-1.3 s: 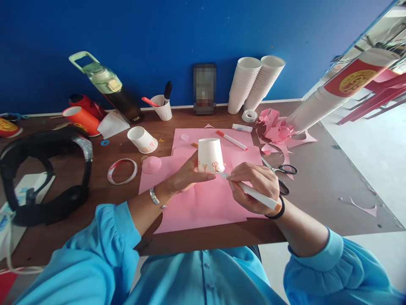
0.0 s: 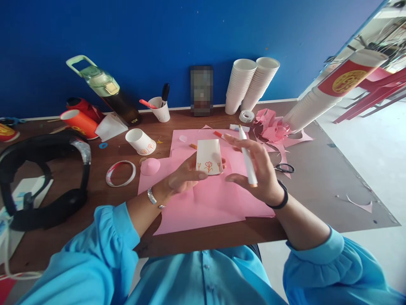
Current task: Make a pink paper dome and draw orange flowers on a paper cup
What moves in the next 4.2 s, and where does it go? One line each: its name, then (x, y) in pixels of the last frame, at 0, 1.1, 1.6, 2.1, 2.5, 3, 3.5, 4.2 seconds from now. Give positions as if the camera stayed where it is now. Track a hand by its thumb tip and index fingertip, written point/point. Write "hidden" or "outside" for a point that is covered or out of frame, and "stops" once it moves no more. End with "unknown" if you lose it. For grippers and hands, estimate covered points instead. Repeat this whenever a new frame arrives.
white marker with orange end: (247, 158) (262, 180) (249, 188) (247, 188) (247, 188) (247, 186) (252, 192) (247, 189)
right hand: (224, 178)/(233, 146) (244, 172)/(237, 161) (232, 177)/(231, 182) (230, 177)/(228, 182) (230, 177)/(229, 182) (232, 174)/(230, 179) (234, 179)/(231, 185) (232, 178)/(229, 183)

